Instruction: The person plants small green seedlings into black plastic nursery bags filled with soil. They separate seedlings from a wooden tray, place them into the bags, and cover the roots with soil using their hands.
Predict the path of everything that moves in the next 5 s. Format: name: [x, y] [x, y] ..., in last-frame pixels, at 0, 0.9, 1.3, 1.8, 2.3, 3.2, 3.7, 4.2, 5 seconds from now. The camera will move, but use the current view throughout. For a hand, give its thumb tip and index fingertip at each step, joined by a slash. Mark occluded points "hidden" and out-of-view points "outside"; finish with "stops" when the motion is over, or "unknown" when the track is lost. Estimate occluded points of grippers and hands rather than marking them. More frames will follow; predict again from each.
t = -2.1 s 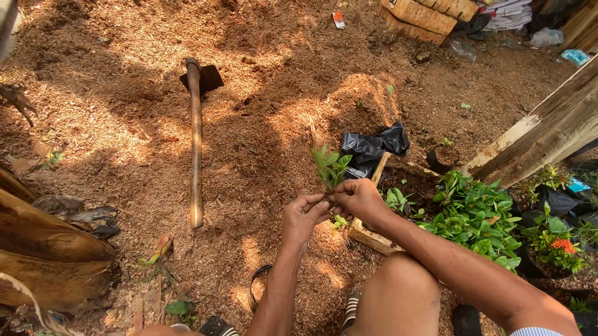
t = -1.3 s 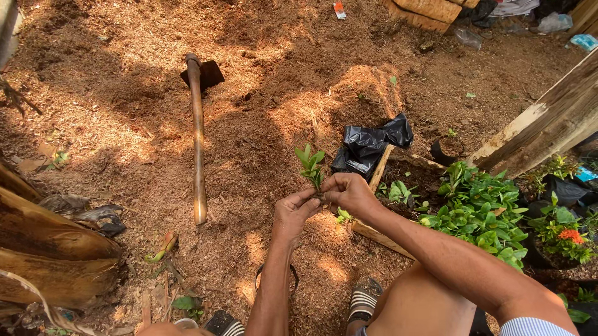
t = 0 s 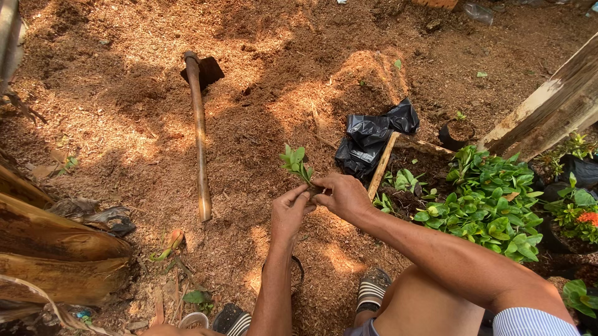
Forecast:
small green seedling: [298, 166] [294, 178] [284, 195] [287, 217] [295, 209] [270, 200] [238, 229] [237, 238] [244, 243]
left hand: [307, 195]/[307, 184] [300, 197]/[302, 191] [286, 196]/[291, 191] [261, 195]/[280, 185] [282, 202]/[282, 196] [281, 226]/[269, 213] [257, 239]/[257, 239] [256, 249]/[253, 248] [264, 252]/[257, 253]
right hand: [316, 201]/[315, 185] [305, 206]/[305, 194] [302, 203]/[302, 182] [312, 208]/[305, 190] [312, 216]/[307, 199] [287, 226]/[286, 216] [272, 241]/[267, 228] [283, 271]/[275, 266] [283, 272]/[282, 270]

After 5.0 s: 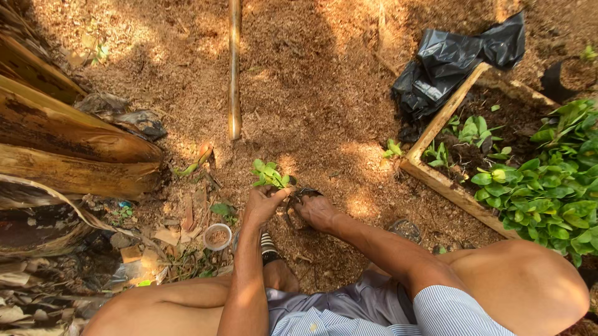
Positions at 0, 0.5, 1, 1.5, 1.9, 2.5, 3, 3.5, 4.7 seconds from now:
small green seedling: [272, 175] [280, 182] [298, 198] [294, 198] [297, 200] [294, 201] [296, 207] [296, 214] [304, 225]
left hand: [291, 190]/[284, 187] [297, 194]/[290, 185] [308, 209]/[304, 198] [308, 208]/[305, 201] [310, 208]/[304, 202] [307, 209]/[301, 199] [308, 213]/[302, 201] [303, 219]/[297, 207] [290, 199]/[290, 188]
right hand: [308, 209]/[307, 206] [327, 175]/[326, 168] [343, 186]/[331, 160] [345, 187]/[350, 174] [376, 188]/[370, 170] [341, 215]/[331, 184] [329, 197]/[331, 183] [331, 197]/[320, 186] [308, 165]/[297, 149]

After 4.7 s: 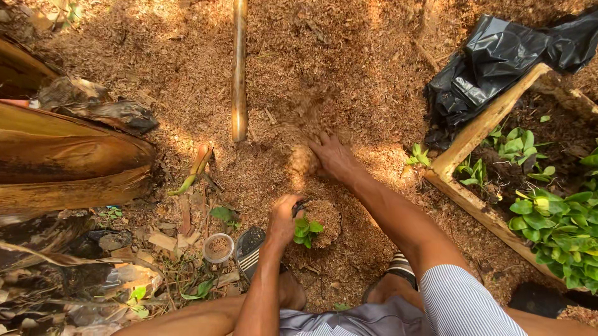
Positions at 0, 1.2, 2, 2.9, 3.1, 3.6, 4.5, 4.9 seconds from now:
small green seedling: [306, 231] [306, 231] [306, 231] [324, 220] [322, 216] [317, 231] [318, 228] [320, 234]
small black plastic nursery bag: [317, 223] [316, 223] [321, 225] [330, 228] [329, 227] [321, 237] [323, 229] [323, 228]
left hand: [302, 211]/[302, 198] [297, 206]/[298, 208] [306, 257]/[310, 211] [328, 235]/[326, 207] [322, 232]/[325, 203] [324, 249]/[326, 215] [320, 242]/[313, 223] [307, 223]/[298, 198]
right hand: [323, 170]/[311, 150] [336, 217]/[318, 203] [331, 194]/[310, 195] [356, 230]/[347, 204] [344, 233]/[347, 195] [339, 236]/[329, 217] [351, 202]/[348, 201] [341, 239]/[334, 208]

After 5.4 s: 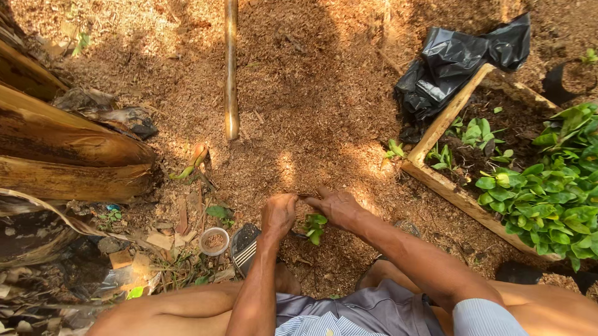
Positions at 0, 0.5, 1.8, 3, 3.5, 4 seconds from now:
small green seedling: [314, 227] [316, 221] [303, 206] [302, 205] [303, 207] [308, 215]
left hand: [294, 196]/[293, 200] [289, 196]/[292, 199] [314, 211]/[305, 197] [293, 208]/[289, 196] [296, 191]/[295, 188] [294, 200]/[291, 190]
right hand: [315, 213]/[307, 198] [314, 210]/[302, 195] [334, 219]/[339, 197] [316, 202]/[305, 196] [317, 210]/[305, 192] [313, 208]/[303, 197]

